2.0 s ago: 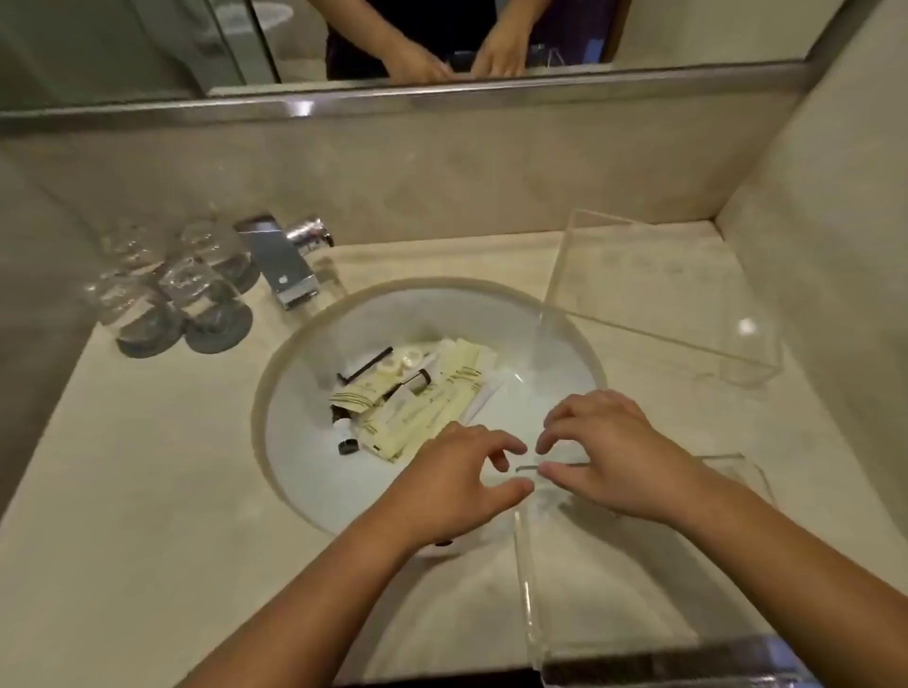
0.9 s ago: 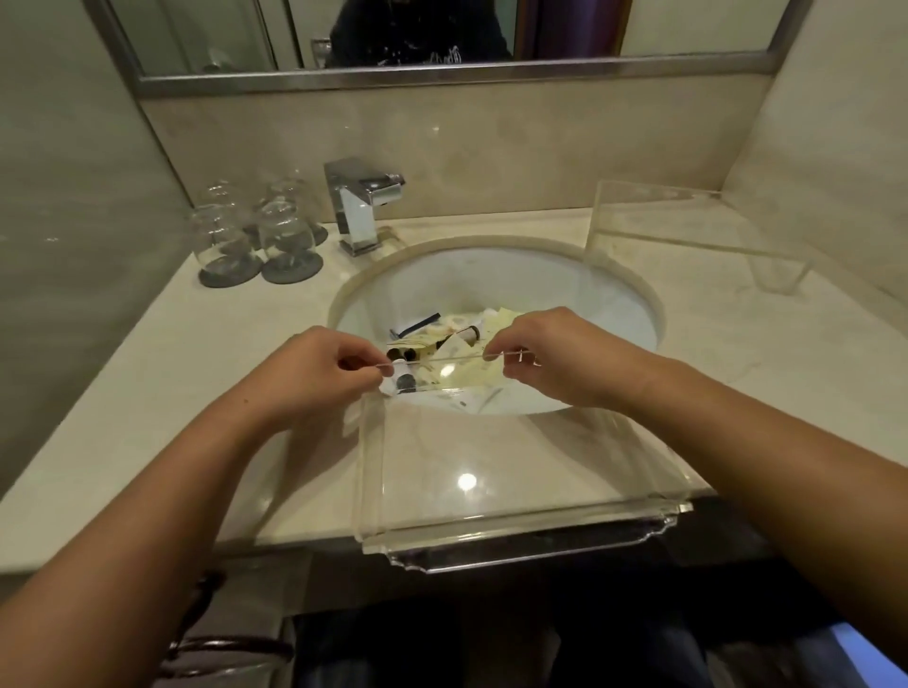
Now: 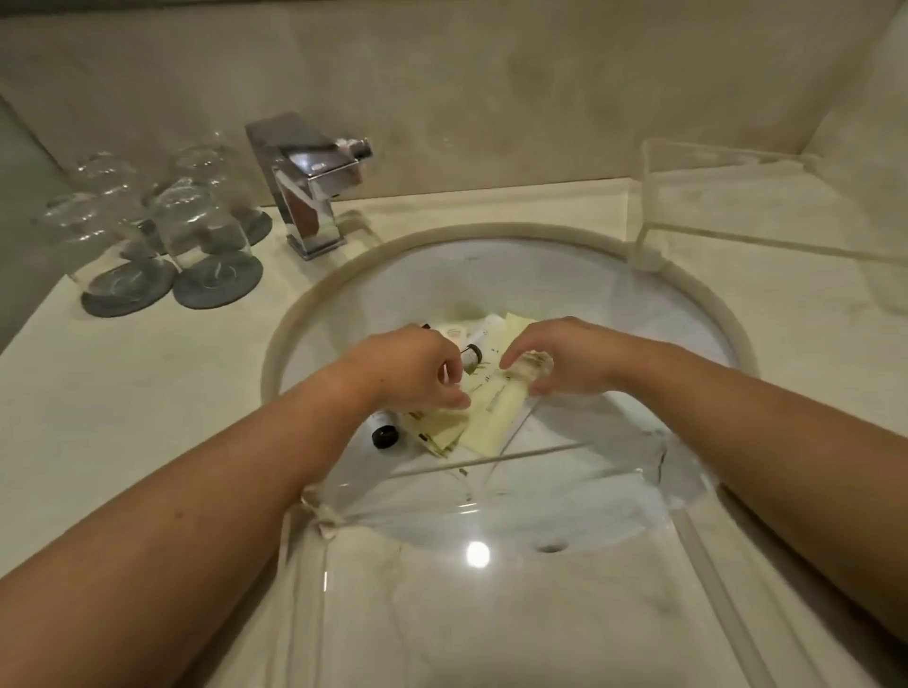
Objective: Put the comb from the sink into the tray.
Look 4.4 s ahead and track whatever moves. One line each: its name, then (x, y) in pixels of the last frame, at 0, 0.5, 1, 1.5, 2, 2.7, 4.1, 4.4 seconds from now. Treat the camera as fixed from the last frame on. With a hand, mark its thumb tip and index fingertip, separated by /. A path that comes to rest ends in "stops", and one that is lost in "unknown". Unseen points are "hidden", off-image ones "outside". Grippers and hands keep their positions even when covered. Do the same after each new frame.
long yellow comb packet: (497, 401) (497, 401) (488, 412) (494, 398) (481, 333) (474, 473) (464, 539) (481, 541)
left hand: (471, 399)/(454, 383) (459, 420)/(454, 396) (466, 406)/(476, 389) (482, 413)/(477, 393) (458, 351)/(459, 339) (414, 548)/(421, 481) (408, 608)/(416, 564) (413, 502)/(423, 474)
right hand: (530, 392)/(503, 368) (525, 410)/(501, 373) (523, 425)/(501, 365) (513, 417)/(519, 377) (514, 348)/(531, 329) (543, 543)/(552, 475) (550, 579)/(526, 550) (549, 494)/(530, 460)

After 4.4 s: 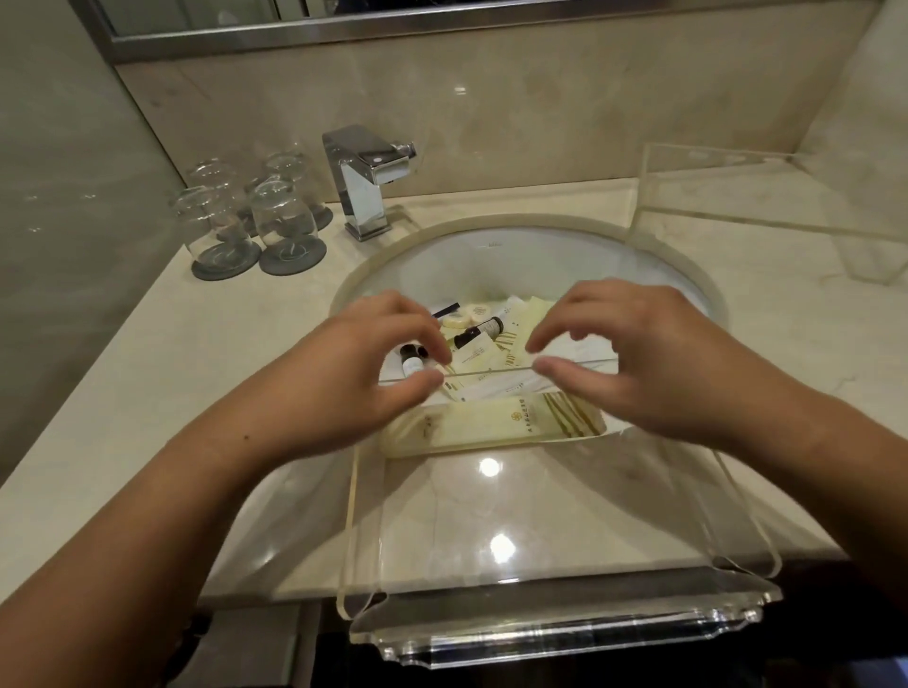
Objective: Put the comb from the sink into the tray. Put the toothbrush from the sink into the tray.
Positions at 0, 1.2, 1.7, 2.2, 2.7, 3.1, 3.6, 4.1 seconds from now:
long yellow striped packet: hidden (469, 361) (477, 363) (492, 347) (491, 342) (504, 296) (503, 261) (495, 309)
long yellow striped packet: hidden (521, 325) (522, 322) (524, 319) (525, 291) (547, 270) (581, 211) (552, 247)
left hand: (444, 376)/(452, 363) (484, 359)/(490, 355) (491, 356)/(481, 351) (494, 366)/(469, 349) (477, 340)/(462, 344) (487, 299)/(492, 309) (481, 263)/(490, 280) (488, 298)/(500, 323)
right hand: (539, 366)/(528, 353) (539, 357)/(518, 352) (544, 346)/(539, 349) (537, 303)/(534, 305) (541, 276)/(536, 276) (558, 260)/(545, 242) (567, 257)/(561, 226) (534, 317)/(524, 287)

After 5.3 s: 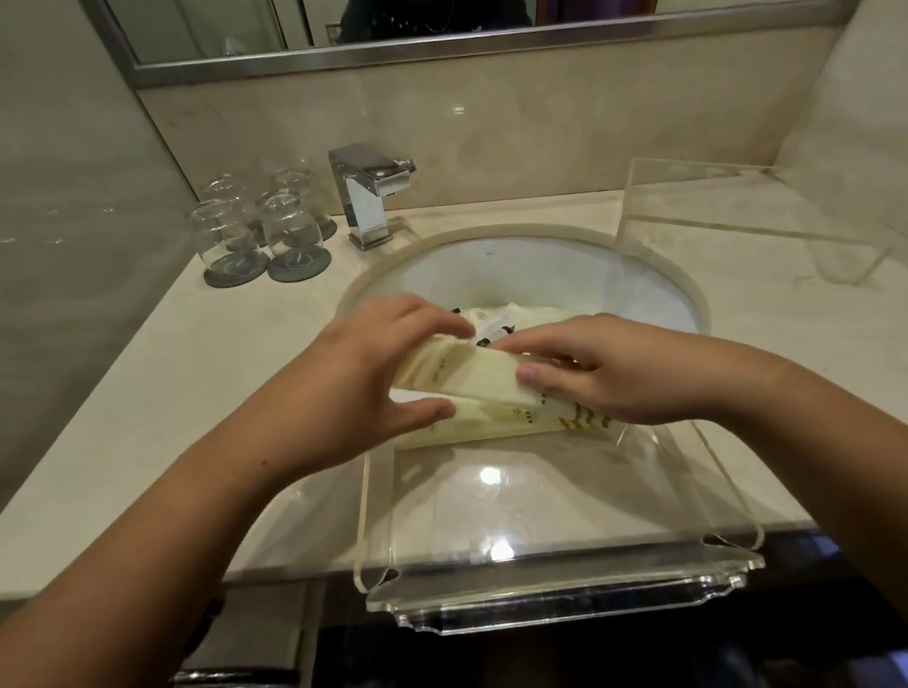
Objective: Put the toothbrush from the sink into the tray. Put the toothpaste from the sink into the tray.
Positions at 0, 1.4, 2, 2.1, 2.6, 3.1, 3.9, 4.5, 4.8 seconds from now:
long yellow striped packet: (490, 376) (491, 409) stops
long yellow striped packet: (511, 390) (494, 419) hidden hidden hidden hidden hidden hidden hidden
pair of square yellow sachets: (441, 327) (441, 327) (441, 327) (441, 327) (441, 327) (454, 325) (456, 311) (459, 273) (461, 255)
left hand: (455, 412)/(468, 333) (461, 445)/(461, 408) (439, 312)/(445, 294) (434, 309)/(439, 295) (449, 352)/(447, 315) (456, 364)/(447, 309) (446, 331)/(460, 290) (451, 289)/(446, 272) (453, 277)/(448, 257)
right hand: (518, 370)/(478, 355) (518, 429)/(494, 401) (513, 315)/(499, 299) (513, 306)/(500, 292) (494, 327)/(483, 312) (468, 346)/(452, 320) (466, 317)/(459, 312) (487, 269)/(502, 244) (500, 227)/(495, 257)

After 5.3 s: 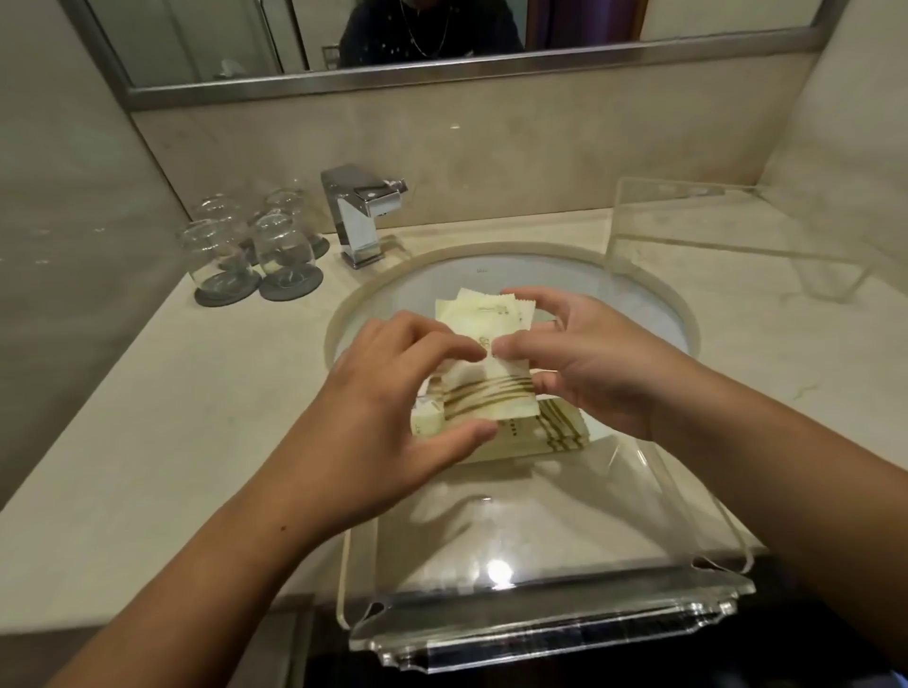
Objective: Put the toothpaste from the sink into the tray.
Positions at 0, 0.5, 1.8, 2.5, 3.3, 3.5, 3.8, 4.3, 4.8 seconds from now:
pair of square yellow sachets: (485, 355) (490, 473) (442, 546) stops
square yellow sachet: (464, 406) (464, 406) (464, 406) (464, 406) (464, 406) (464, 406) (469, 400) (468, 333) (462, 305)
square yellow sachet: (526, 349) (526, 349) (526, 349) (526, 349) (526, 349) (518, 339) (519, 332) (519, 294) (517, 278)
left hand: (491, 428)/(484, 357) (450, 438)/(455, 374) (420, 543)/(421, 493) (441, 345)/(445, 346) (464, 416)/(466, 378) (464, 422)/(468, 380) (465, 413)/(460, 385) (460, 334)/(453, 331) (468, 311)/(459, 276)
right hand: (498, 354)/(495, 303) (484, 441)/(451, 444) (451, 545)/(427, 481) (531, 322)/(521, 317) (520, 378)/(517, 322) (521, 375)/(513, 322) (537, 350)/(513, 319) (532, 308)/(525, 294) (524, 285)/(501, 257)

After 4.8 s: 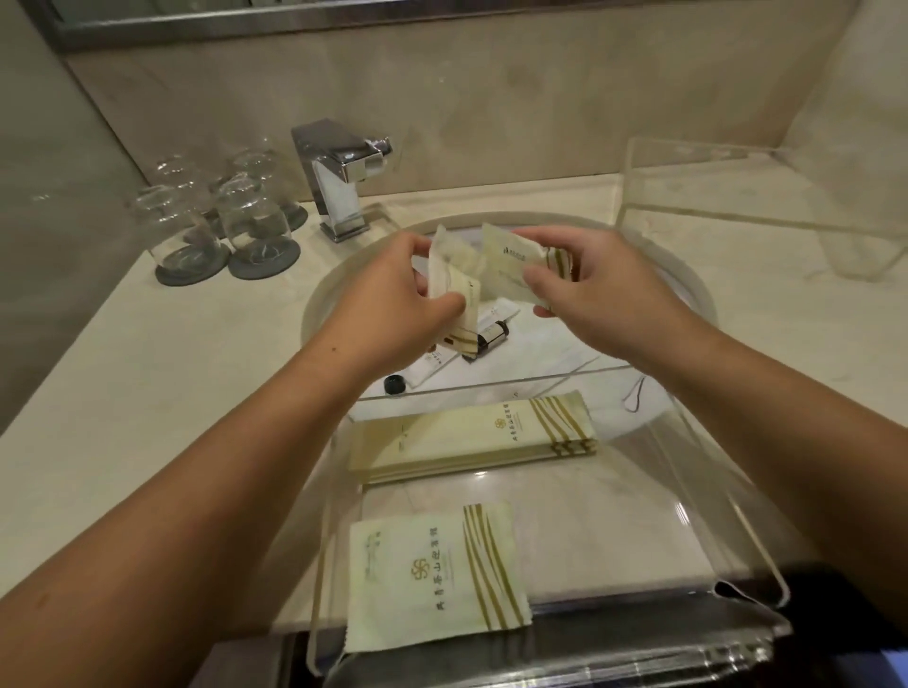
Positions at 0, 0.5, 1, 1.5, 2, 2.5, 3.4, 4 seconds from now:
pair of square yellow sachets: (437, 575) (437, 575) (437, 575) (437, 575) (437, 575) (437, 575) (437, 575) (452, 554)
square yellow sachet: (454, 288) (486, 292) (481, 325) (496, 377) (497, 434) (574, 543) (582, 564) (576, 558)
square yellow sachet: (522, 264) (505, 298) (545, 296) (539, 343) (521, 427) (579, 534) (587, 558) (579, 548)
left hand: (461, 295)/(450, 253) (467, 281)/(490, 285) (451, 317)/(455, 321) (436, 378)/(454, 354) (442, 410)/(467, 389) (545, 484)/(533, 484) (462, 622)/(481, 528) (452, 636)/(475, 530)
right hand: (526, 264)/(499, 232) (489, 327)/(456, 264) (545, 328)/(508, 274) (573, 362)/(510, 331) (558, 429)/(522, 441) (599, 521)/(566, 485) (586, 615)/(534, 508) (575, 609)/(523, 507)

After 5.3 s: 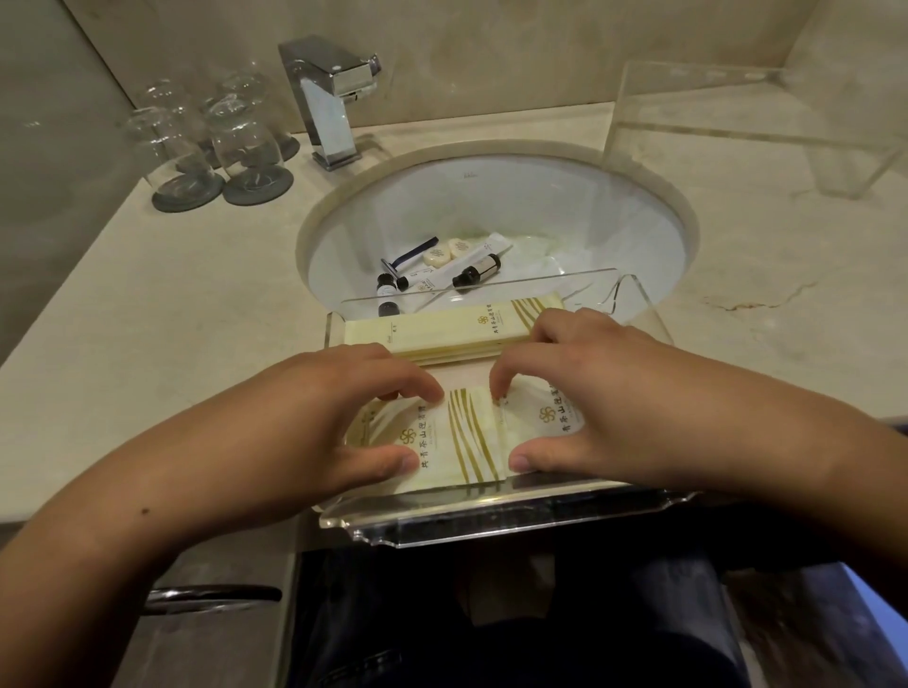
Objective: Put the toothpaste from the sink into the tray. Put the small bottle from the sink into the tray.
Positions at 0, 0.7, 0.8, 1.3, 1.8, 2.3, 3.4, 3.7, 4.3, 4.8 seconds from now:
square yellow sachet: (543, 417) (570, 423) stops
long white toothbrush packet: (457, 268) (457, 268) (457, 268) (457, 268) (457, 268) (459, 253) (440, 203) (433, 162) (470, 279) (488, 356)
long white toiletry packet: (539, 288) (539, 288) (539, 288) (539, 288) (539, 288) (507, 287) (476, 143) (463, 52) (481, 105) (468, 210)
left hand: (424, 469)/(450, 397) (434, 431)/(455, 366) (435, 388)/(452, 338) (401, 246)/(409, 233) (423, 279)/(423, 259) (431, 300)/(436, 263) (403, 235)/(405, 189) (384, 212)/(381, 149) (372, 319)/(392, 240) (403, 367)/(424, 301)
right hand: (503, 474)/(482, 390) (530, 398)/(500, 343) (522, 361)/(494, 317) (506, 214)/(494, 209) (512, 291)/(496, 277) (523, 318)/(498, 300) (500, 192)/(496, 182) (506, 123)/(498, 95) (558, 166)/(517, 110) (531, 244)/(489, 204)

